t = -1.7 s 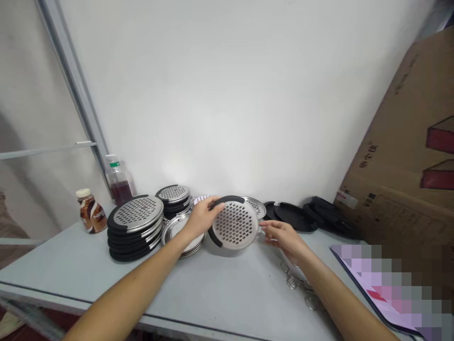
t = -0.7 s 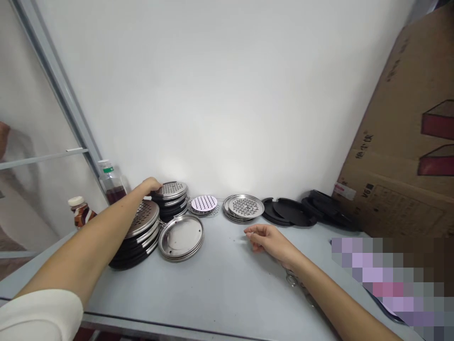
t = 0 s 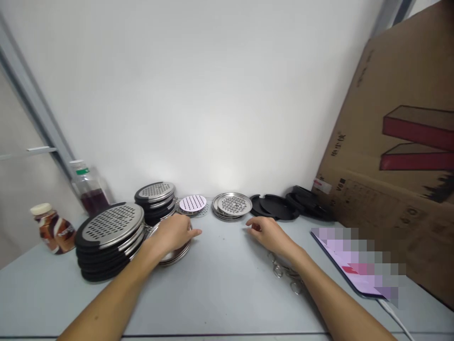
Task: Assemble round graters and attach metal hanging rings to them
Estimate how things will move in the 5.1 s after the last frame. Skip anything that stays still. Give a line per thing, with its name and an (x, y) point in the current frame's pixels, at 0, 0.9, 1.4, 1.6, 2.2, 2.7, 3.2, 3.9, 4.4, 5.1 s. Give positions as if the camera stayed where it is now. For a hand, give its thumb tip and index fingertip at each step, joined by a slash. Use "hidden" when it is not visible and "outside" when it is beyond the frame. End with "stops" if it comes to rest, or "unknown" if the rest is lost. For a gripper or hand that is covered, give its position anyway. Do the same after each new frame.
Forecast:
shallow round steel dish: (170, 246) (167, 238) (226, 253) (231, 260) (232, 263) (232, 261) (233, 263) (233, 262) (232, 263) (237, 264)
white perforated insert disc: (192, 203) (192, 203) (192, 203) (192, 203) (192, 203) (192, 203) (192, 203) (193, 201) (198, 201) (229, 257)
left hand: (199, 230)/(186, 236) (188, 226)/(185, 232) (241, 285)/(239, 285) (252, 300)/(245, 291) (214, 296)/(219, 267) (217, 299)/(225, 253) (216, 297)/(226, 250) (206, 211)/(197, 196) (206, 213)/(200, 192) (231, 292)/(240, 250)
right hand: (250, 228)/(246, 226) (252, 227)/(248, 226) (243, 223)/(245, 237) (239, 235)/(240, 242) (245, 234)/(243, 236) stops

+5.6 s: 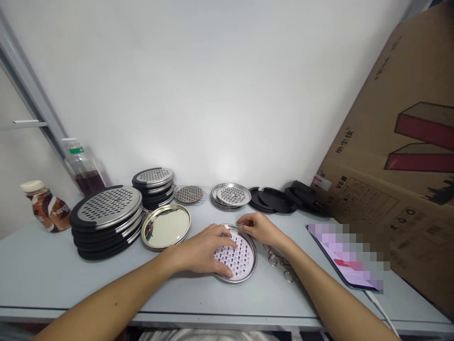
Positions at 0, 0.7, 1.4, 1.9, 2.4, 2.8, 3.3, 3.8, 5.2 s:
left hand: (232, 281)/(240, 248) (230, 277)/(236, 246) (217, 248)/(226, 234) (222, 247)/(226, 239) (222, 248)/(228, 237) (223, 248)/(228, 239) (223, 248)/(228, 240) (225, 251)/(231, 241) (223, 266)/(232, 240)
right hand: (241, 227)/(237, 225) (240, 227)/(236, 225) (241, 230)/(237, 227) (241, 231)/(236, 227) (243, 229)/(233, 230) (241, 229)/(231, 233) (241, 229)/(228, 233) (242, 230)/(228, 236) (241, 227)/(229, 228)

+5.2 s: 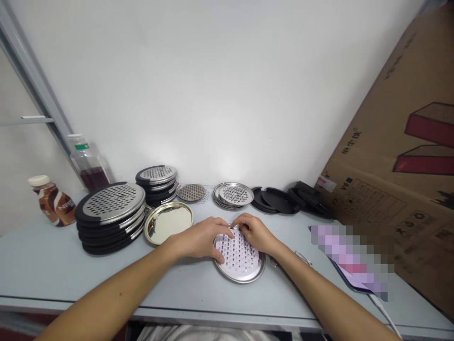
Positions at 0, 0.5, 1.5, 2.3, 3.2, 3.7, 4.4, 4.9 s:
shallow round steel dish: (239, 254) (238, 253) (235, 250) (234, 251) (233, 250) (228, 254) (231, 258) hidden
white perforated insert disc: (238, 253) (236, 253) (232, 250) (231, 252) (231, 250) (222, 254) hidden hidden
perforated steel grater lid: (236, 194) (236, 194) (236, 194) (236, 194) (247, 188) (245, 239) (233, 246) (231, 246)
left hand: (225, 265)/(235, 239) (223, 271)/(233, 230) (216, 279)/(230, 231) (215, 283)/(230, 233) (215, 280)/(229, 232) (210, 272)/(226, 213) (210, 270)/(226, 228) (210, 268)/(224, 232)
right hand: (243, 226)/(231, 227) (250, 221)/(244, 221) (244, 226)/(238, 229) (242, 226)/(236, 228) (266, 194)/(265, 190) (257, 218)/(256, 222) (241, 231)/(240, 225) (252, 268)/(234, 223)

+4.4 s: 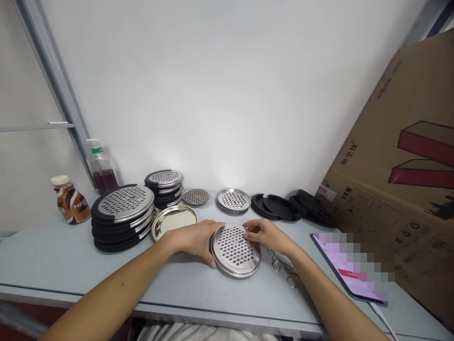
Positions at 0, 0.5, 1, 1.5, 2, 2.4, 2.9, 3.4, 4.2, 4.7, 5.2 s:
perforated steel grater lid: (236, 249) (234, 248) (234, 249) (234, 249) (234, 249) (235, 248) (234, 247) hidden hidden (233, 247) (229, 242)
round black grater holder: (310, 202) (310, 202) (310, 202) (310, 202) (310, 202) (310, 202) (310, 202) (312, 200) (314, 198) (298, 207) (278, 240)
right hand: (244, 235)/(242, 229) (255, 270)/(237, 227) (255, 277)/(237, 229) (255, 276)/(236, 228) (252, 277)/(233, 227) (252, 275)/(236, 225) (253, 274)/(235, 225) (283, 196)/(284, 193) (307, 190)/(307, 188) (317, 208)/(313, 204) (292, 229)/(282, 224)

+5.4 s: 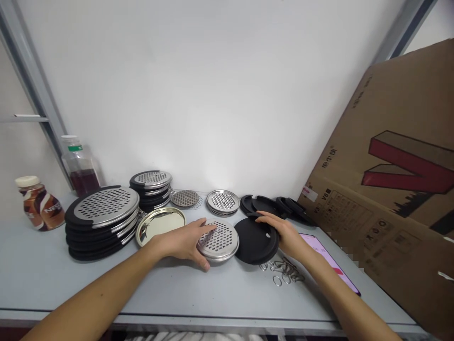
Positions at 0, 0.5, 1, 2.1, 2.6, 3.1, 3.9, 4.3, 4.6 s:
round black grater holder: (255, 241) (240, 240) (234, 242) (227, 245) (229, 245) (226, 246) (217, 245) (222, 259) (219, 256)
left hand: (205, 273)/(216, 225) (211, 270)/(218, 226) (214, 270)/(220, 228) (209, 260)/(220, 224) (212, 261)/(222, 223) (205, 268)/(220, 227) (216, 224)/(218, 215) (219, 233)/(220, 223) (216, 231)/(218, 222)
right hand: (270, 232)/(256, 222) (261, 242)/(242, 220) (246, 268)/(236, 218) (244, 261)/(238, 221) (244, 263)/(236, 221) (237, 273)/(230, 231) (243, 245)/(229, 231) (237, 242)/(234, 238) (239, 239)/(236, 237)

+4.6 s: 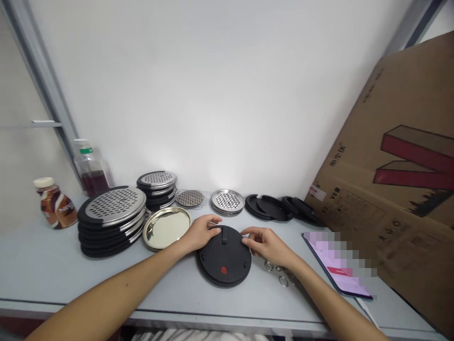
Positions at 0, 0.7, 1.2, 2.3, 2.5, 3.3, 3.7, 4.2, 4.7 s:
small metal hanging ring: hidden (274, 253) (271, 259) (227, 221) (224, 227) (226, 232) (225, 230) stops
left hand: (221, 230)/(223, 221) (250, 247)/(250, 248) (276, 271)/(273, 260) (221, 225)/(222, 224) (225, 225)/(226, 227) (228, 228)/(227, 230) (226, 224)/(227, 229) (223, 223)/(227, 228) (222, 223)/(226, 225)
right hand: (244, 238)/(241, 236) (279, 256)/(275, 254) (281, 263)/(272, 258) (233, 225)/(229, 224) (226, 229)/(223, 229) (228, 233)/(224, 243) (228, 230)/(224, 239) (230, 227)/(226, 227) (229, 230)/(221, 228)

